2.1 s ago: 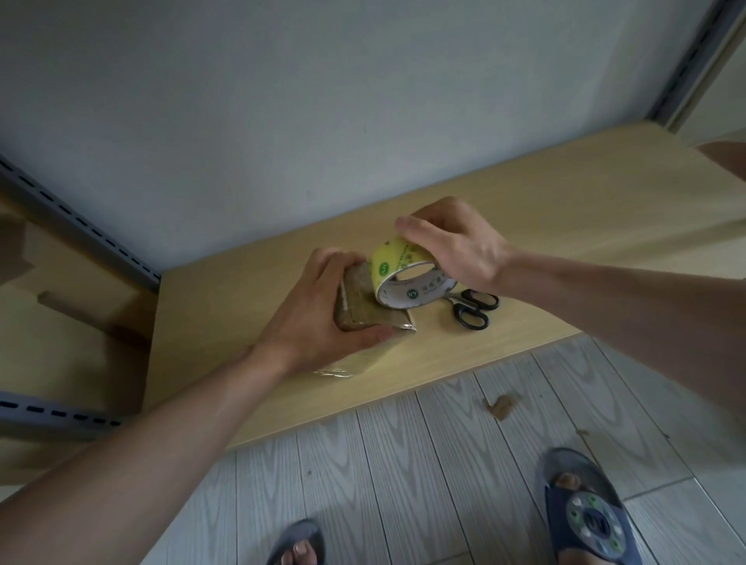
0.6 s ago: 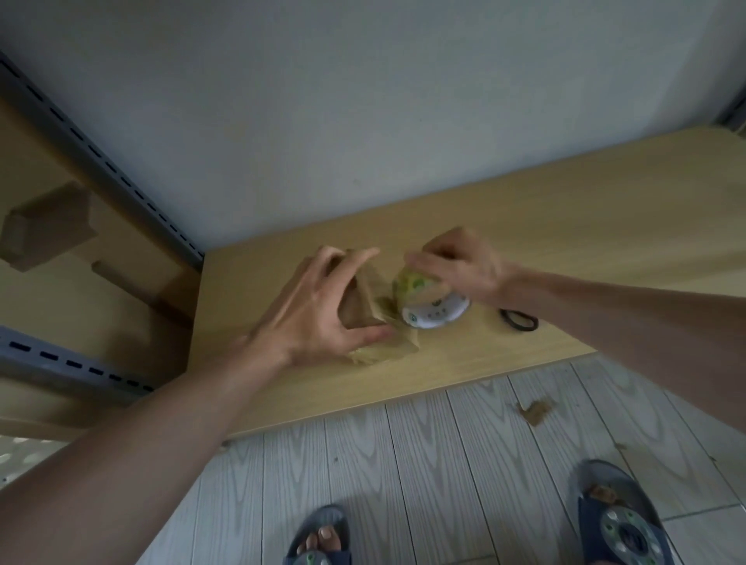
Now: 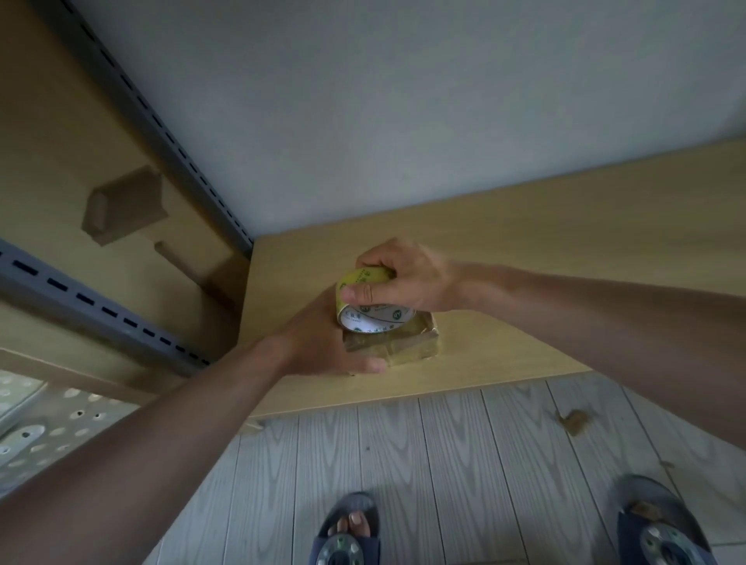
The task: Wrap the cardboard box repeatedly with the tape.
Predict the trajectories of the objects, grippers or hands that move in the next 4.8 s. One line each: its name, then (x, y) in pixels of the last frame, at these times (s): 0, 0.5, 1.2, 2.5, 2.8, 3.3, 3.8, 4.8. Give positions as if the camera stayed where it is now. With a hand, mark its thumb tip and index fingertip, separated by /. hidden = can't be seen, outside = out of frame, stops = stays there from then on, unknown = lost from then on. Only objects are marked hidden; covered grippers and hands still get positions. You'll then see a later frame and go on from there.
small taped cardboard box: (390, 334) (394, 320) (402, 319) (424, 311) (430, 310) (430, 314) (408, 332) (422, 331)
yellow-green tape roll: (374, 302) (471, 277) (487, 315) (504, 300) (488, 310) (481, 272) (414, 294) (492, 324)
left hand: (386, 367)/(390, 294) (390, 361)/(373, 284) (393, 363)/(375, 276) (436, 344)/(404, 265) (443, 351)/(421, 244) (427, 325)/(397, 246) (402, 372)/(396, 292) (450, 378)/(435, 261)
right hand: (342, 290)/(372, 298) (428, 260)/(476, 255) (449, 296)/(487, 306) (466, 277)/(506, 291) (456, 280)/(488, 300) (451, 235)/(496, 253) (384, 252)/(429, 277) (454, 303)/(493, 313)

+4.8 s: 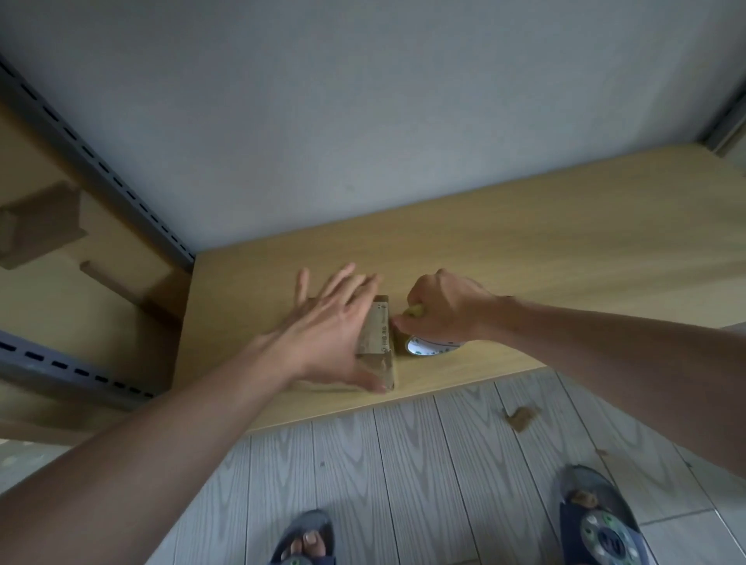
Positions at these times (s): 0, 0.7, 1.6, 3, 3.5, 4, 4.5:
small taped cardboard box: (361, 343) (398, 326) (363, 329) (367, 345) (368, 338) (370, 339) (400, 328)
yellow-green tape roll: (429, 332) (429, 278) (398, 308) (405, 305) (478, 321) (466, 335) (475, 323)
left hand: (388, 389)/(373, 272) (407, 348)/(388, 272) (394, 373)/(381, 253) (356, 372)/(349, 304) (360, 371)/(351, 301) (366, 373)/(351, 300) (448, 374)/(437, 266)
right hand: (393, 313)/(429, 321) (399, 238)/(451, 236) (373, 282)/(412, 293) (370, 278)/(415, 283) (432, 295)/(484, 305) (428, 307)/(472, 327) (444, 284)/(485, 308)

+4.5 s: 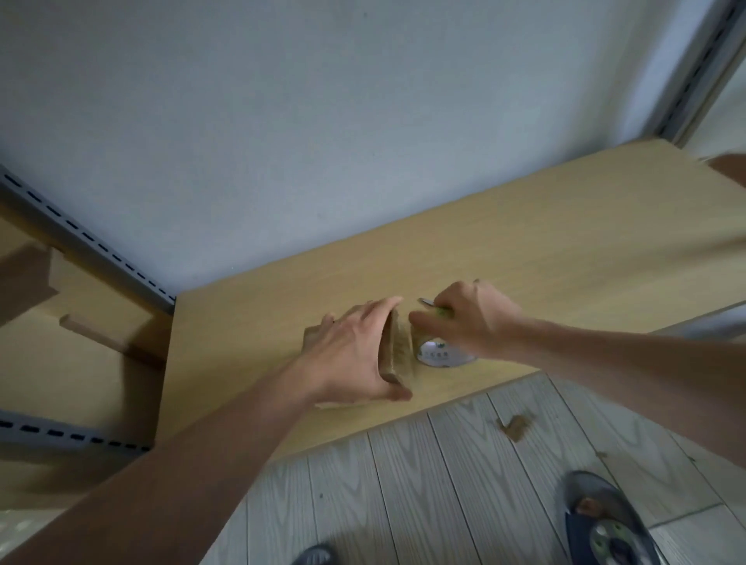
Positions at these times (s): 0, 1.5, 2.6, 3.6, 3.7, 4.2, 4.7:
small taped cardboard box: (371, 354) (343, 364) (321, 373) (328, 371) (328, 366) (356, 352) (340, 353)
yellow-green tape roll: (444, 341) (394, 347) (357, 314) (415, 343) (417, 341) (379, 284) (401, 298)
left hand: (421, 396)/(403, 288) (370, 394)/(365, 289) (319, 413)/(303, 331) (387, 415)/(373, 291) (394, 402)/(376, 282) (374, 364)/(354, 285) (343, 384)/(324, 300)
right hand: (410, 305)/(453, 325) (359, 325)/(389, 333) (316, 297)/(367, 293) (373, 331)/(409, 329) (374, 325)/(410, 330) (343, 240)/(395, 247) (367, 274)/(406, 283)

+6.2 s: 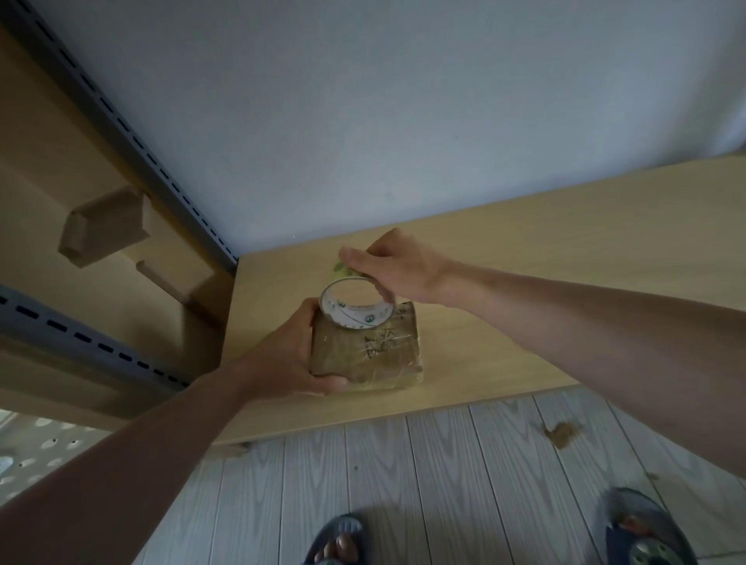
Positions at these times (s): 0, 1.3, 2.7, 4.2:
small taped cardboard box: (367, 346) (379, 346) (421, 322) (416, 330)
yellow-green tape roll: (358, 297) (465, 323) (483, 295) (501, 299)
left hand: (351, 390)/(340, 305) (430, 390)/(416, 272) (426, 364)/(397, 272) (390, 263)/(415, 268)
right hand: (339, 253)/(386, 283) (438, 293)/(474, 314) (449, 270)/(497, 277) (479, 274)/(523, 298)

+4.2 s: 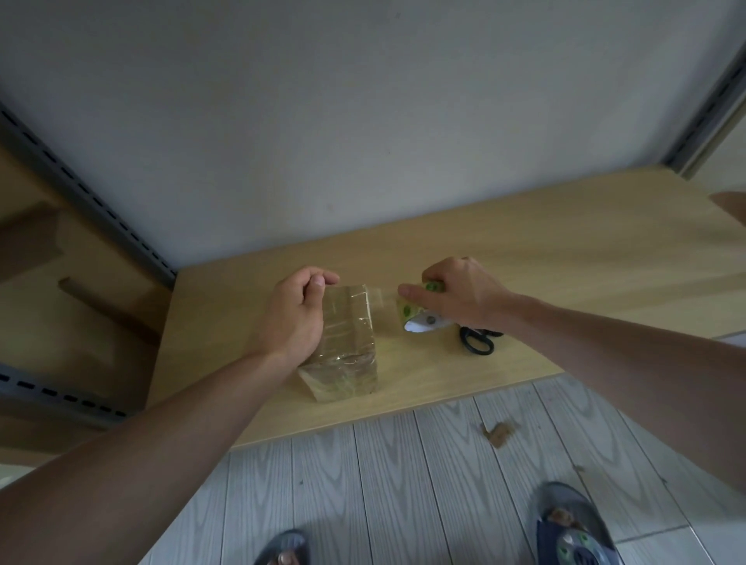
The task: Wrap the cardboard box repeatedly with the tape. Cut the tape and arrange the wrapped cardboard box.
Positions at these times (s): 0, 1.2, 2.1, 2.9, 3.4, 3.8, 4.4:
yellow-green tape roll: (424, 309) (422, 291) (433, 283) (440, 279) (442, 285) (440, 288) (437, 280)
black-handled scissors: (474, 337) (470, 331) (470, 377) (427, 331) (427, 327) (431, 326) (433, 332)
left hand: (316, 276)/(340, 281) (399, 272)/(405, 281) (405, 268)/(414, 269) (405, 265)/(414, 266) (410, 269)/(418, 276) (411, 271)/(417, 280) (408, 265)/(415, 272)
right hand: (403, 286)/(444, 307) (468, 328)/(469, 315) (483, 383)/(478, 389) (403, 328)/(414, 361) (402, 316)/(414, 345) (406, 317)/(419, 336) (409, 334)/(425, 361)

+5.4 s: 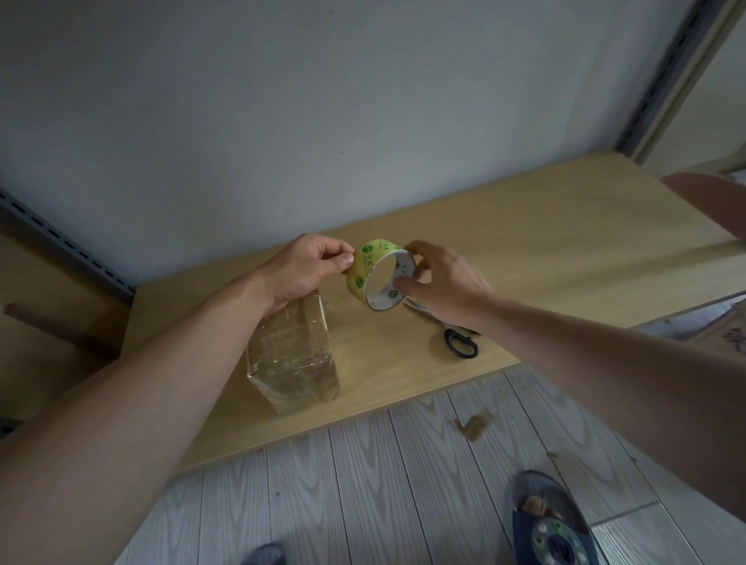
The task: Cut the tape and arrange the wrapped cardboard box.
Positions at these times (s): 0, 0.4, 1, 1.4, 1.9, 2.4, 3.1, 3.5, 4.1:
small taped cardboard box: (293, 353) (293, 353) (300, 353) (286, 354) (263, 356) (259, 357) (264, 358) (282, 354) (193, 298)
yellow-green tape roll: (381, 274) (409, 295) (417, 315) stops
left hand: (351, 261)/(361, 268) (347, 243)/(352, 235) (332, 380)/(303, 290) (311, 377)/(280, 296) (276, 376)/(243, 299) (277, 378)/(237, 306) (280, 376)/(245, 305) (304, 374)/(259, 292) (73, 187)/(137, 178)
right hand: (399, 270)/(400, 261) (435, 282)/(443, 286) (367, 275)/(364, 300) (302, 295)/(309, 306) (261, 299)/(274, 321) (225, 279)/(248, 320) (249, 298)/(259, 330) (291, 293)/(292, 320) (102, 228)/(208, 193)

